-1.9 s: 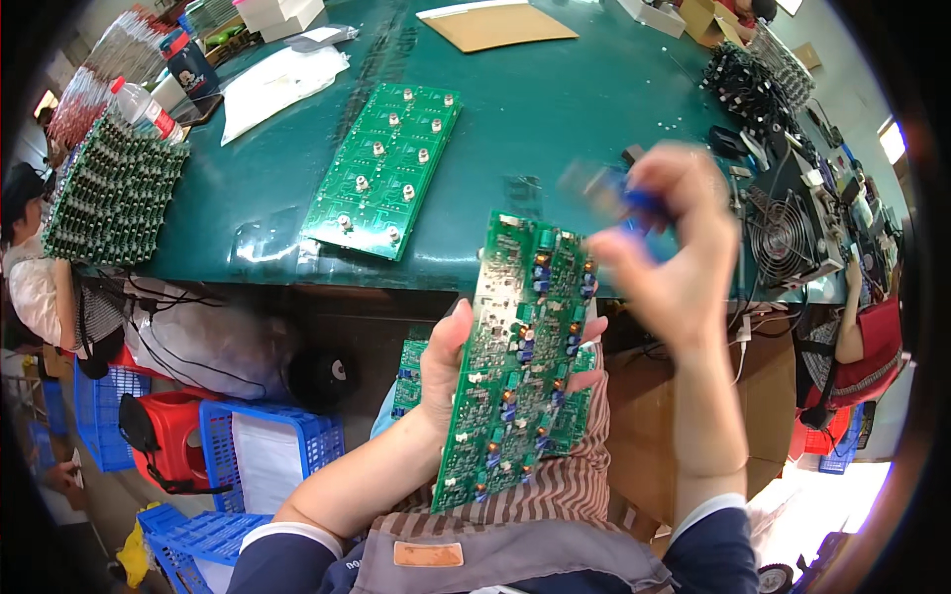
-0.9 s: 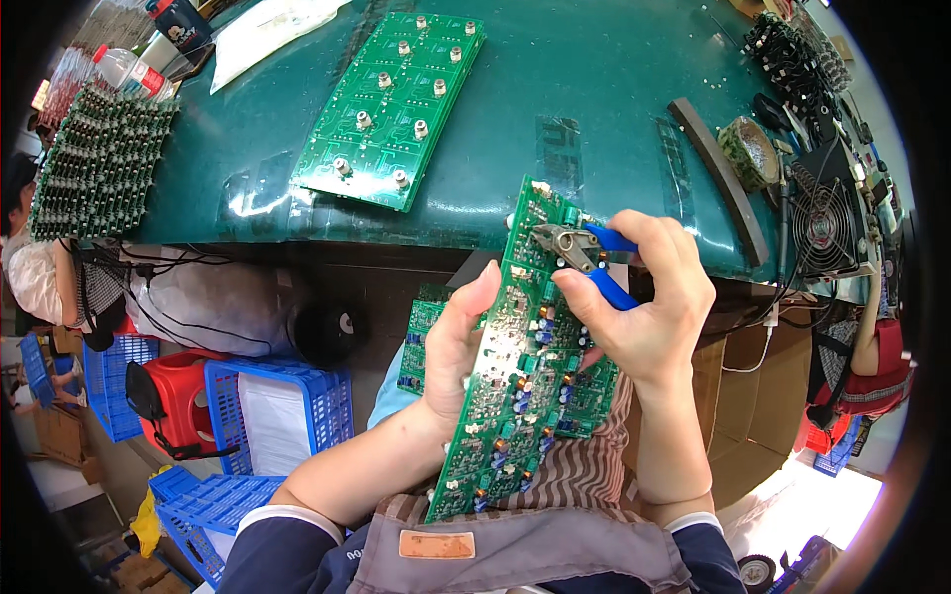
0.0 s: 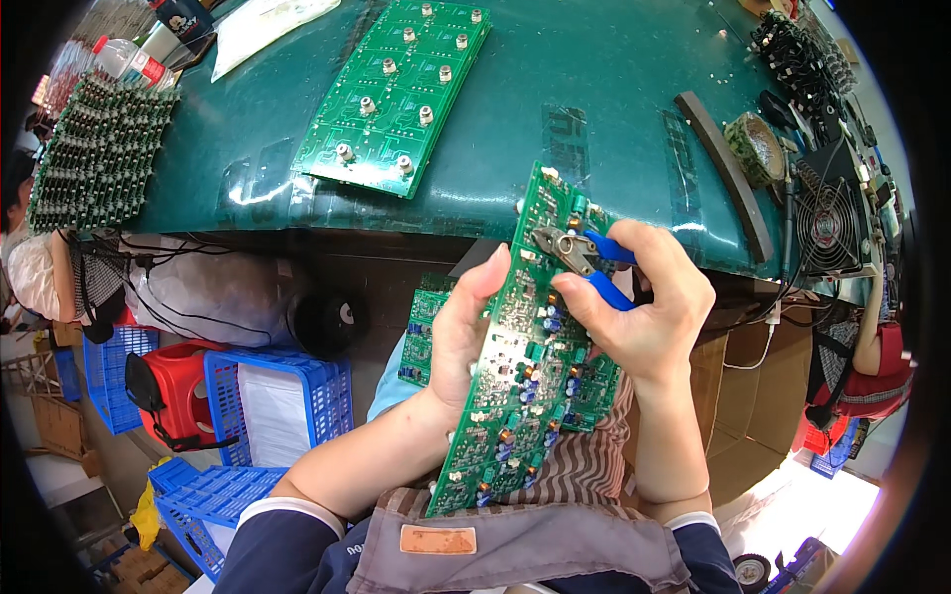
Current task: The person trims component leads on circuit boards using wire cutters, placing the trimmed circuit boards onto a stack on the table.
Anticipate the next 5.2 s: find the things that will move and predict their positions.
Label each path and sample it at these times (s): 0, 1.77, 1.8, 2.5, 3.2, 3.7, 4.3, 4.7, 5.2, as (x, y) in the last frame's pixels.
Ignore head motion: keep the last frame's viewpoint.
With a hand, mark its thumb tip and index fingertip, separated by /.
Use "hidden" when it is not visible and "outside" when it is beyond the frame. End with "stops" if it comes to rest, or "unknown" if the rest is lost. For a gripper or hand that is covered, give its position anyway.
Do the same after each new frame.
blue-handled wire cutters: (585, 258) (568, 294) (568, 292) (572, 296) (551, 332) (551, 335) (547, 330) (616, 359) (623, 380)
green circuit board panel: (523, 349) (529, 331) (529, 330) (532, 338) (524, 318) (526, 314) (529, 309) (449, 259) (376, 90)
left hand: (491, 242)/(572, 243) (491, 211)/(583, 219) (491, 210)/(583, 218) (504, 207)/(588, 227) (474, 189)/(567, 196) (474, 188)/(573, 192) (474, 180)/(574, 183) (478, 51)/(508, 62) outside
right hand: (548, 280)/(608, 233) (527, 322)/(588, 269) (528, 320)/(588, 268) (532, 323)/(593, 271) (521, 360)/(573, 303) (517, 361)/(573, 305) (522, 355)/(575, 299) (567, 379)/(631, 331) (600, 386)/(630, 368)

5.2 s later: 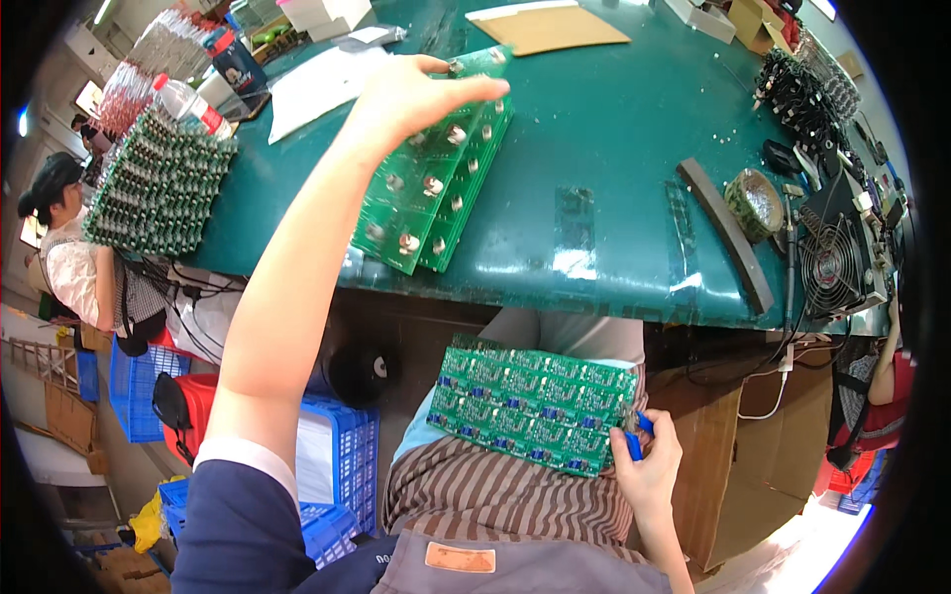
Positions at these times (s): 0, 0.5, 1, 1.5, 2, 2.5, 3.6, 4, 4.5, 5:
blue-handled wire cutters: (633, 432) (628, 427) (626, 429) (646, 434) (673, 325) (633, 325) (623, 341) (620, 342) (616, 338) (592, 358)
green circuit board panel: (419, 171) (433, 154) (429, 169) (438, 172) (438, 164) stops
green circuit board panel: (532, 408) (532, 408) (532, 408) (529, 402) (510, 401) (514, 380) (511, 396) (511, 395) (513, 391) (505, 376)
left hand: (496, 94)/(442, 68) (428, 66)/(431, 62) (425, 97)/(419, 100) (426, 105)/(418, 91) (517, 343)/(596, 361) (484, 307)/(585, 302) (461, 306)/(562, 311) (463, 304)/(565, 313) (476, 308)/(567, 310) (461, 293)/(536, 291)
right hand: (611, 438)/(641, 421) (609, 429)/(626, 414) (610, 430)/(621, 423) (610, 422)/(620, 412) (625, 324)/(644, 317) (597, 354)/(655, 306) (597, 350)/(647, 323) (588, 357)/(639, 327) (585, 352)/(637, 321) (568, 373)/(617, 335)

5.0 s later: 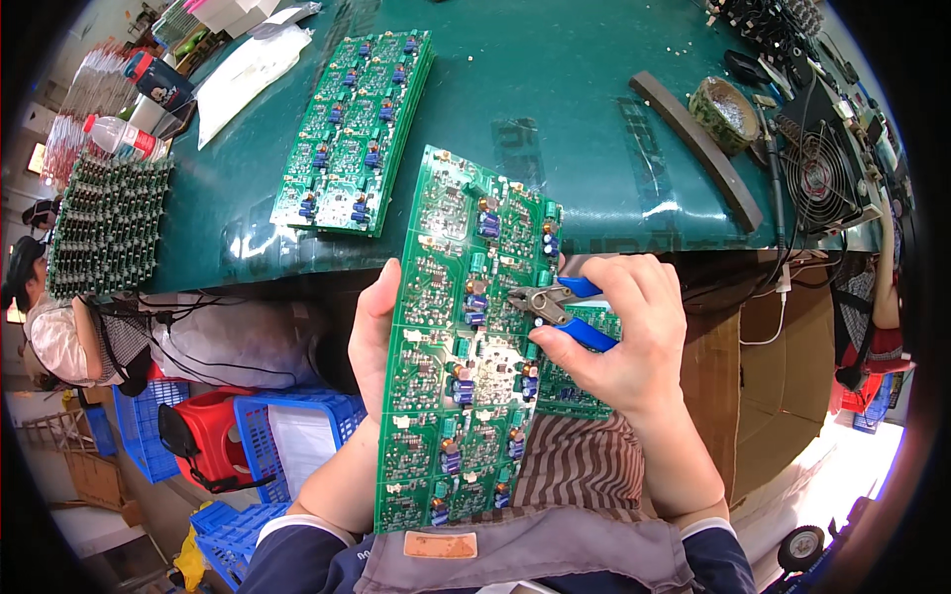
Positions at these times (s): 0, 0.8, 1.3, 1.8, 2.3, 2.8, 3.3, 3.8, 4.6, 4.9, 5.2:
blue-handled wire cutters: (560, 307) (560, 312) (558, 314) (558, 320) (544, 340) (541, 341) (542, 342) (543, 362) stops
green circuit board panel: (468, 342) (472, 340) (474, 337) (469, 328) (467, 319) (465, 317) (467, 313) (450, 277) (455, 278) stops
left hand: (390, 260)/(476, 241) (398, 254)/(486, 234) (404, 245)/(499, 227) (400, 226)/(515, 208) (399, 214)/(508, 206) (398, 210)/(506, 200) (399, 204)/(508, 195) (359, 151)/(473, 136) (370, 152)/(480, 138) (387, 150)/(495, 145) (380, 151)/(486, 142)
right hand: (537, 328)/(584, 276) (532, 335)/(580, 286) (528, 337)/(575, 284) (531, 347)/(578, 297) (513, 372)/(562, 314) (512, 372)/(559, 315) (511, 374)/(560, 315) (513, 395)/(560, 325) (513, 386)/(559, 323) unknown

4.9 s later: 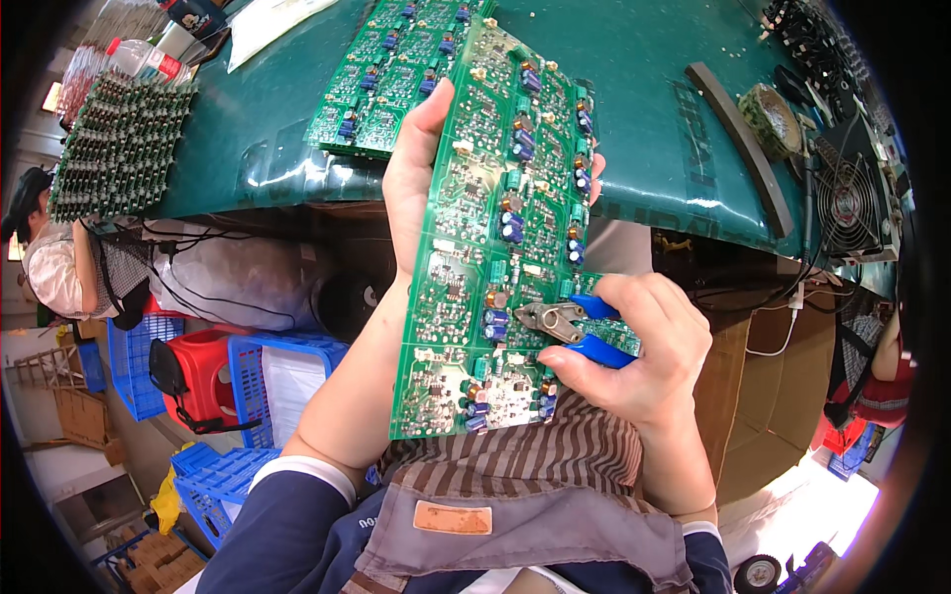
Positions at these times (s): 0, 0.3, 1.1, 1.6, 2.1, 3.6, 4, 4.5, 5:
blue-handled wire cutters: (574, 321) (573, 322) (571, 359) (562, 360) (563, 361) hidden (539, 368) (565, 303) (559, 294)
green circuit board panel: (499, 230) (497, 224) (486, 201) (488, 197) (487, 190) (518, 206) (523, 213) (522, 221) (529, 229)
left hand: (454, 75)/(566, 91) (445, 75)/(557, 87) (421, 50)/(531, 56) (422, 52)/(528, 63) (425, 53)/(521, 59) (447, 66)/(531, 77) (451, 74)/(533, 85) (459, 81)/(541, 96) (469, 88)/(554, 110)

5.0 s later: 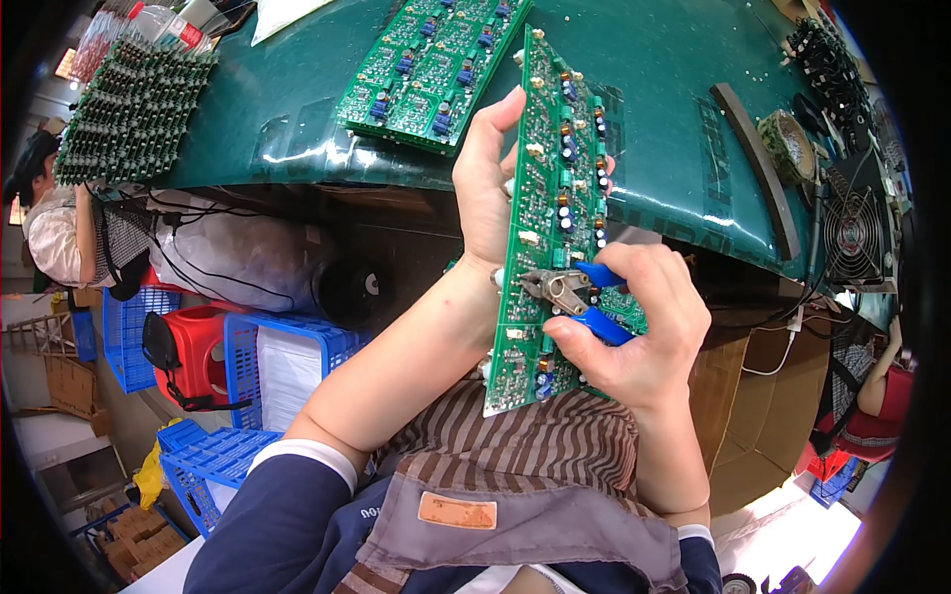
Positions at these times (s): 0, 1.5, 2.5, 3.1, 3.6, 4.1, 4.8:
blue-handled wire cutters: (576, 294) (591, 256) (591, 261) (612, 240) (611, 229) (604, 234) (634, 186)
green circuit board panel: (553, 227) (560, 256) (557, 259) (557, 268) (558, 285) (556, 288) (562, 309)
left hand: (507, 82)/(587, 113) (521, 126)/(609, 147) (524, 120)/(609, 152) (525, 135)/(613, 160) (532, 157)/(619, 179) (530, 162)/(616, 179) (545, 194)/(615, 214)
right hand: (534, 324)/(600, 260) (550, 281)/(611, 233) (555, 288)/(611, 234) (572, 263)/(633, 217) (573, 243)/(632, 210) (568, 249)/(629, 210) (604, 199)/(659, 179)

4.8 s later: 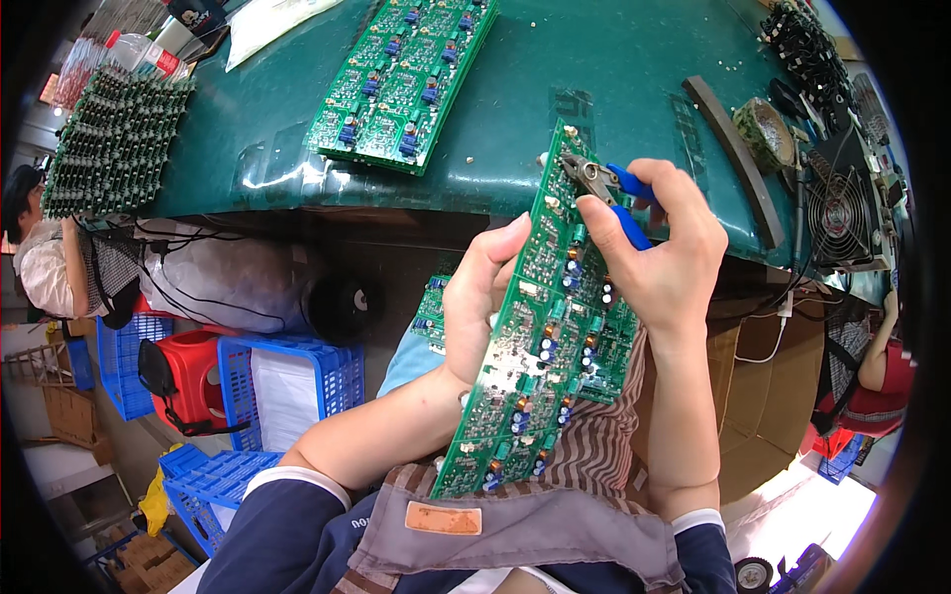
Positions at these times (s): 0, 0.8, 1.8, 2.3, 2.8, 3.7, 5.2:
blue-handled wire cutters: (606, 190) (604, 201) (638, 318) (624, 337) (612, 352) (688, 262) (623, 264)
green circuit board panel: (538, 319) (537, 319) (390, 81) (410, 68) (407, 73) (416, 61) (416, 61)
green circuit board panel: (432, 312) (432, 312) (432, 312) (538, 329) (529, 328) (502, 316) (501, 321)
left hand: (515, 207)/(588, 220) (513, 207)/(581, 220) outside (475, 21)/outside (474, 35)/outside (458, 238)/(588, 259) (411, 221)/(548, 223)
right hand: (577, 206)/(632, 181) (570, 215)/(623, 192) (611, 334)/(653, 315) (606, 354)/(635, 330) (602, 373)/(622, 334) (636, 269)/(639, 243) (583, 283)/(643, 245)

